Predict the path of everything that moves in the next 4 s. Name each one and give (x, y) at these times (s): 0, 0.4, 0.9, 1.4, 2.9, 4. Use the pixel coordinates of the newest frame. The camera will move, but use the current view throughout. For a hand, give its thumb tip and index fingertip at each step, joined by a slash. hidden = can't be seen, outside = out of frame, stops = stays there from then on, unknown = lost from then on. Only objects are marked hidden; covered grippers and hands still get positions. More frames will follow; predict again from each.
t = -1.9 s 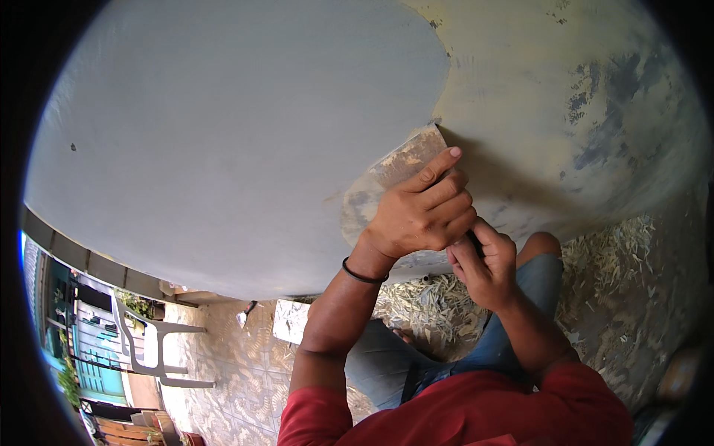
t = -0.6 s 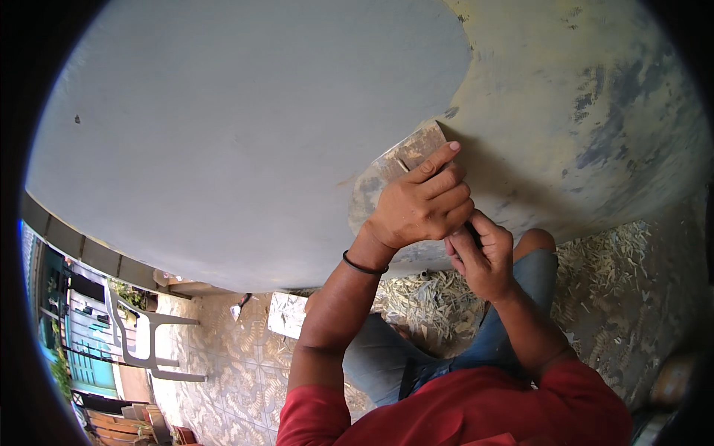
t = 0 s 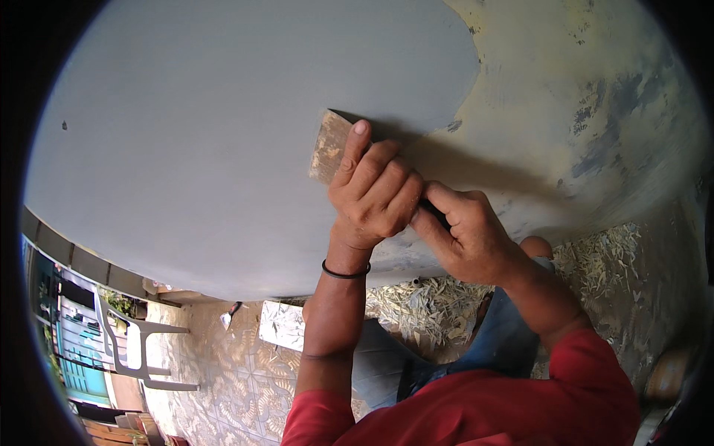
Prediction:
wide metal scraper with black and red handle: (355, 165) (437, 196) (459, 167) (406, 158) (369, 148) (407, 160)
left hand: (416, 184)/(411, 179) (454, 227)/(457, 224) (489, 201)/(491, 199) (459, 179)/(459, 177) (429, 145)/(423, 149) (444, 192)/(448, 190)
right hand: (416, 217)/(421, 211) (458, 247)/(452, 255) (493, 226)/(489, 236) (463, 215)/(469, 212) (439, 192)/(455, 192) (447, 221)/(442, 233)

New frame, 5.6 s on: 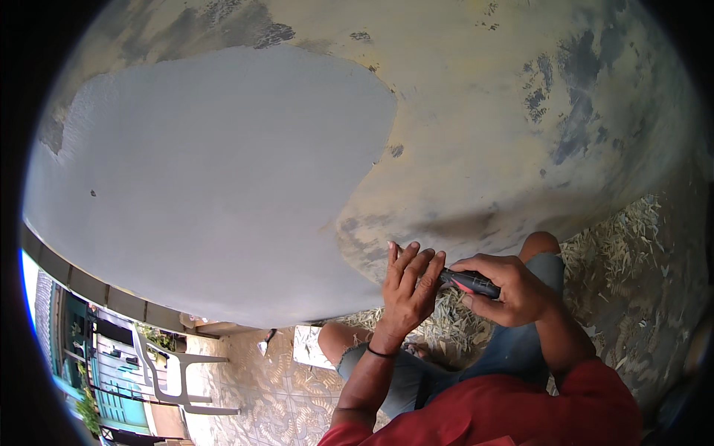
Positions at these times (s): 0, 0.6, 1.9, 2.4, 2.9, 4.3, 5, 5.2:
wide metal scraper with black and red handle: (435, 273) (519, 221) (452, 118) (451, 112) (450, 108) (456, 89) (427, 104) (490, 98)
left hand: (433, 274)/(442, 249) (424, 314)/(400, 290) (410, 371)/(394, 357) stops
right hand: (465, 298)/(459, 268) (612, 214)/(574, 215) (576, 153)/(549, 161) (580, 144)/(549, 152) (577, 126)/(552, 141) (579, 100)/(561, 119) (557, 108)/(543, 132) (613, 139)/(591, 152)

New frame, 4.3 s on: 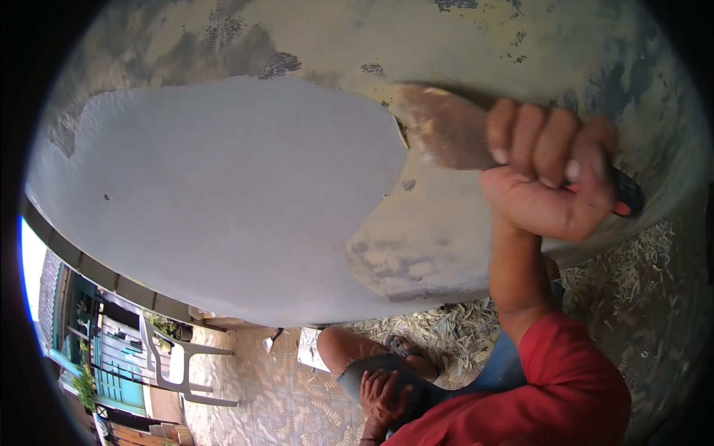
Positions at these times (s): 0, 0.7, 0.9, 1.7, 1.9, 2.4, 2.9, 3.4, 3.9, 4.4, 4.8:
wide metal scraper with black and red handle: (477, 139) (444, 155) (513, 149) (493, 158) (471, 162) (481, 163) (481, 160) (481, 149) (489, 129) (472, 129) (444, 127)
right hand: (608, 167)/(586, 184) (584, 178)/(564, 197) (636, 216)/(610, 222) (602, 208)/(574, 217) (601, 217)/(574, 224) (595, 206)/(567, 215) (593, 203)/(568, 214) (607, 203)/(578, 215) (623, 179)/(598, 191) (629, 173)/(601, 191) (572, 145)/(550, 167)

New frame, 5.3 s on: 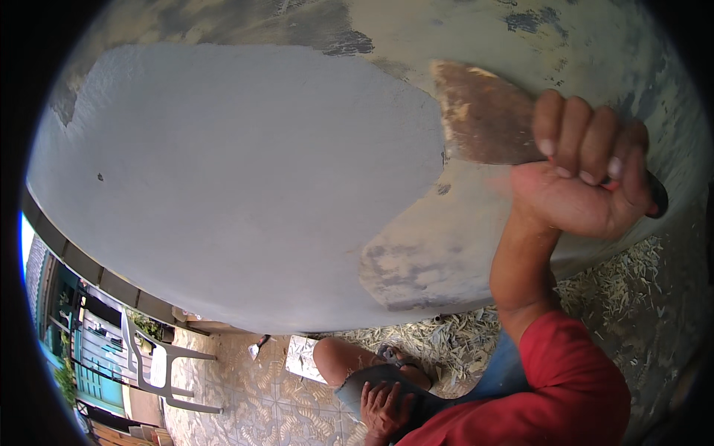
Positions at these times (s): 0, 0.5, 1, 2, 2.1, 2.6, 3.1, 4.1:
wide metal scraper with black and red handle: (517, 130) (460, 141) (522, 132) (496, 249) (467, 294) (461, 346) (454, 350) (490, 315)
left hand: (410, 394)/(399, 384) (410, 394)/(399, 383) (412, 393)/(400, 382) (410, 394)/(399, 383) (410, 389)/(398, 377) (432, 339)/(431, 340) (414, 309)/(410, 308) (433, 218)/(423, 170)
right hand: (650, 172)/(624, 186) (612, 149)/(589, 174) (647, 166)/(623, 186) (608, 292)/(576, 267) (537, 327)/(520, 307) (495, 329)/(485, 326) (470, 367)/(468, 364) (496, 337)/(492, 338)

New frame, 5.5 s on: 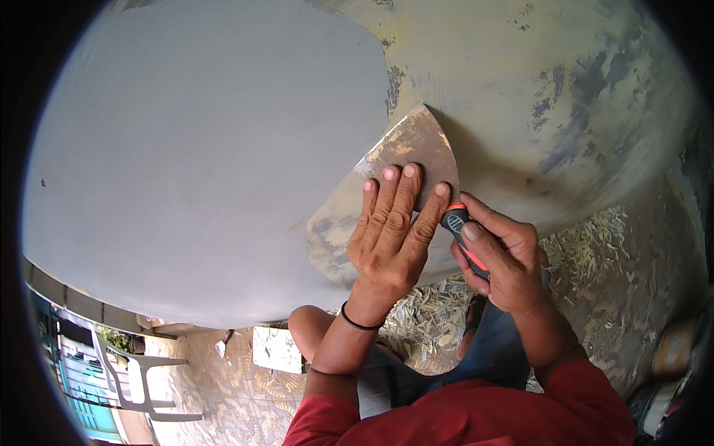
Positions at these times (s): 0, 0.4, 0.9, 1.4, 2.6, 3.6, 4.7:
wide metal scraper with black and red handle: (430, 178) (432, 170) (437, 161) (378, 148) (428, 187) (409, 179) (294, 224)
left hand: (431, 209)/(443, 182) (431, 205)/(440, 178) (432, 196)/(442, 168) (423, 195)/(395, 155) (421, 226)/(432, 193) (443, 225)/(417, 185) (359, 255)/(294, 232)
right hand: (468, 228)/(449, 193) (477, 222)/(457, 188) (489, 209)/(467, 175) (457, 172)/(427, 147) (456, 233)/(443, 200) (469, 225)/(445, 187) (338, 260)/(322, 226)

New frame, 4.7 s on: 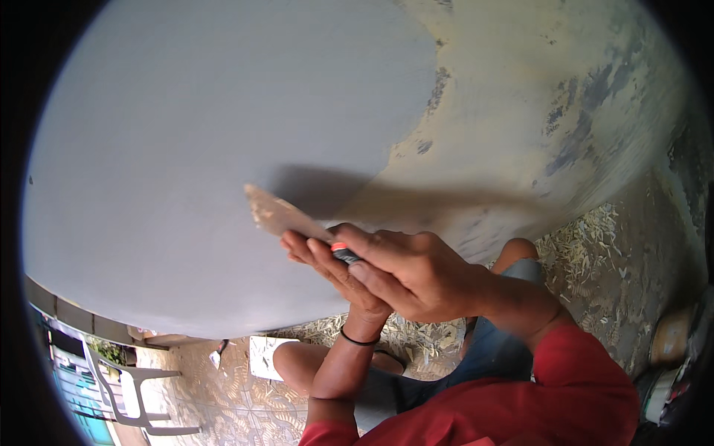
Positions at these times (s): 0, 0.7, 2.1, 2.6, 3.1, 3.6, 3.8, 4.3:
wide metal scraper with black and red handle: (306, 230) (418, 201) (403, 191) (232, 260) (398, 209) (397, 187) (420, 194) (409, 189)
left hand: (373, 261)/(305, 238) (448, 247)/(432, 208) (450, 223)/(421, 190) (308, 258)/(241, 264) (440, 255)/(421, 218) (430, 236)/(424, 200) (445, 245)/(443, 209) (437, 241)/(435, 204)
right hand: (357, 266)/(338, 231) (450, 256)/(436, 215) (462, 230)/(441, 201) (295, 286)/(273, 251) (432, 257)/(417, 221) (435, 249)/(420, 205) (450, 250)/(436, 209) (444, 250)/(430, 208)

